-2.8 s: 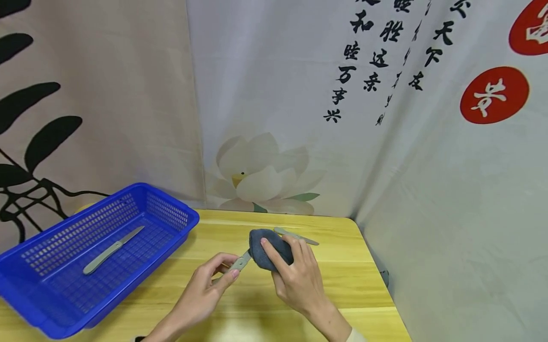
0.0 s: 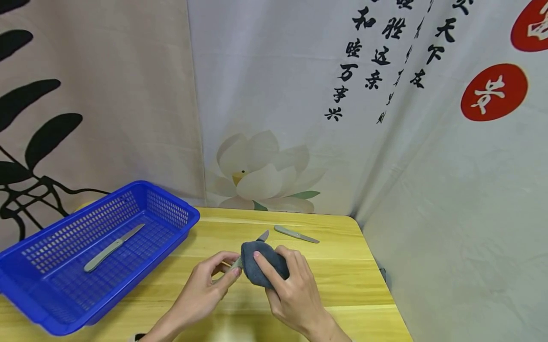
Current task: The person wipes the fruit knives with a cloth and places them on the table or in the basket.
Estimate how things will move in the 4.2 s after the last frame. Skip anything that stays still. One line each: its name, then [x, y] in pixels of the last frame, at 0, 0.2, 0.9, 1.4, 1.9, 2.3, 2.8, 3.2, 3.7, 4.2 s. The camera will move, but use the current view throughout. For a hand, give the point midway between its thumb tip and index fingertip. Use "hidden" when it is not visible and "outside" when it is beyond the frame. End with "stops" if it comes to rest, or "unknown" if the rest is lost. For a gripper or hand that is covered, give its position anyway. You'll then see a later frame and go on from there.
dark gray cloth: [263, 263] [257, 271] [269, 255] [285, 241] [267, 261] [257, 271] [275, 253] [295, 242] [297, 244] [266, 258]
left hand: [238, 263] [239, 264] [239, 265] [239, 268] [237, 263] [239, 265] [238, 268] [236, 269] [224, 262] [227, 261]
right hand: [258, 264] [253, 269] [265, 256] [282, 243] [263, 260] [252, 271] [271, 254] [290, 245] [291, 247] [262, 260]

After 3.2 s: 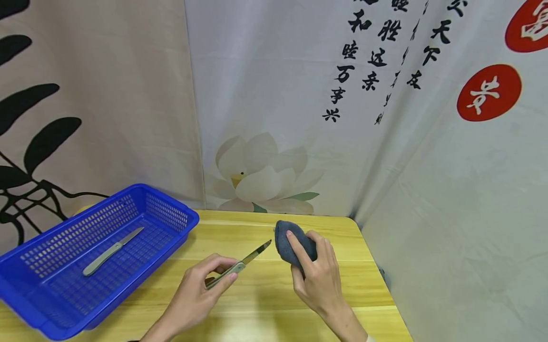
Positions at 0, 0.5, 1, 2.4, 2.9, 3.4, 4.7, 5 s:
dark gray cloth: [294, 243] [296, 245] [265, 259] [286, 252] [259, 265] [267, 258] [254, 265] [260, 263]
left hand: [235, 270] [223, 264] stops
right hand: [289, 247] [290, 248] [261, 261] [281, 254] [255, 265] [264, 260] [252, 268] [257, 264]

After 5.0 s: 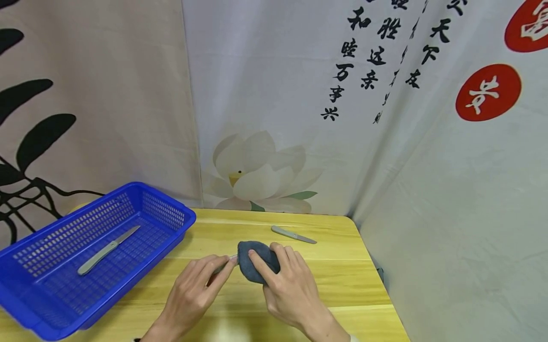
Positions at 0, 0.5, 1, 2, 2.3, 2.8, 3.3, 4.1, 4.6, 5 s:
dark gray cloth: [258, 262] [277, 253] [269, 255] [266, 256] [279, 252] [271, 253] [252, 263] [276, 253] [272, 253] [249, 265]
right hand: [254, 264] [272, 256] [262, 259] [260, 260] [273, 255] [265, 256] [249, 266] [271, 255] [266, 256] [244, 267]

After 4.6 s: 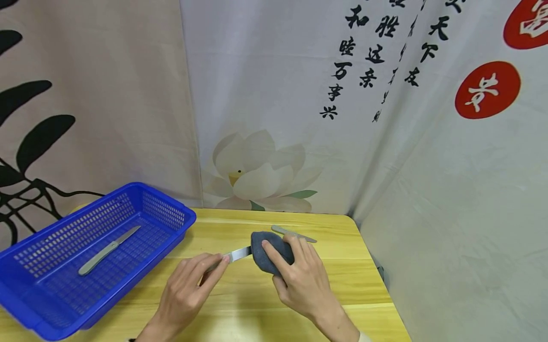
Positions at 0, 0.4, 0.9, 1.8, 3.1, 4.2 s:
dark gray cloth: [271, 253] [248, 265] [254, 261] [278, 255] [288, 259] [316, 271]
fruit knife with pale green handle: [226, 258] [223, 261] [227, 260] [199, 251] [134, 265] [134, 265]
left hand: [217, 262] [217, 265] [218, 265] [183, 256] [117, 217] [210, 222]
right hand: [266, 255] [243, 267] [250, 264] [272, 258] [282, 264] [308, 275]

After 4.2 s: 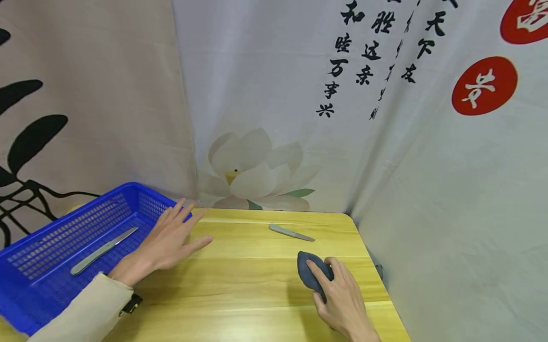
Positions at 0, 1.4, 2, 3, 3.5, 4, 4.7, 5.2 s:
dark gray cloth: [313, 271] [330, 285] [330, 287] [319, 280] [283, 270] [256, 274] [269, 257] [279, 249]
fruit knife with pale green handle: [291, 233] [291, 233] [291, 234] [278, 239] [256, 252] [246, 263] [242, 266] [236, 267]
left hand: [206, 223] [292, 233] [284, 238] [267, 244] [250, 257] [241, 268] [236, 272] [233, 271]
right hand: [305, 275] [321, 286] [321, 287] [311, 281] [276, 271] [251, 277] [263, 258] [273, 252]

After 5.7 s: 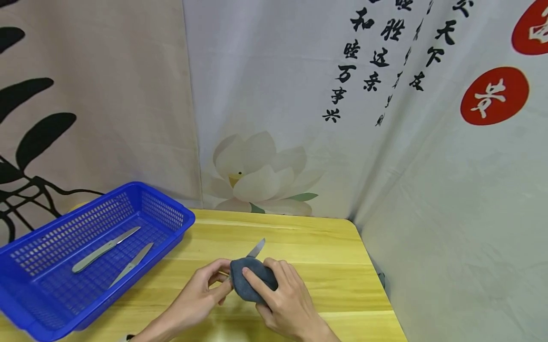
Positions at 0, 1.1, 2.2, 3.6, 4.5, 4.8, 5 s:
dark gray cloth: [253, 279] [277, 250] [250, 276] [252, 276] [271, 253] [274, 253] [260, 268]
left hand: [236, 270] [232, 278] [231, 272] [229, 271] [228, 279] [228, 277] [229, 274]
right hand: [247, 281] [271, 252] [244, 277] [245, 276] [265, 254] [267, 256] [254, 268]

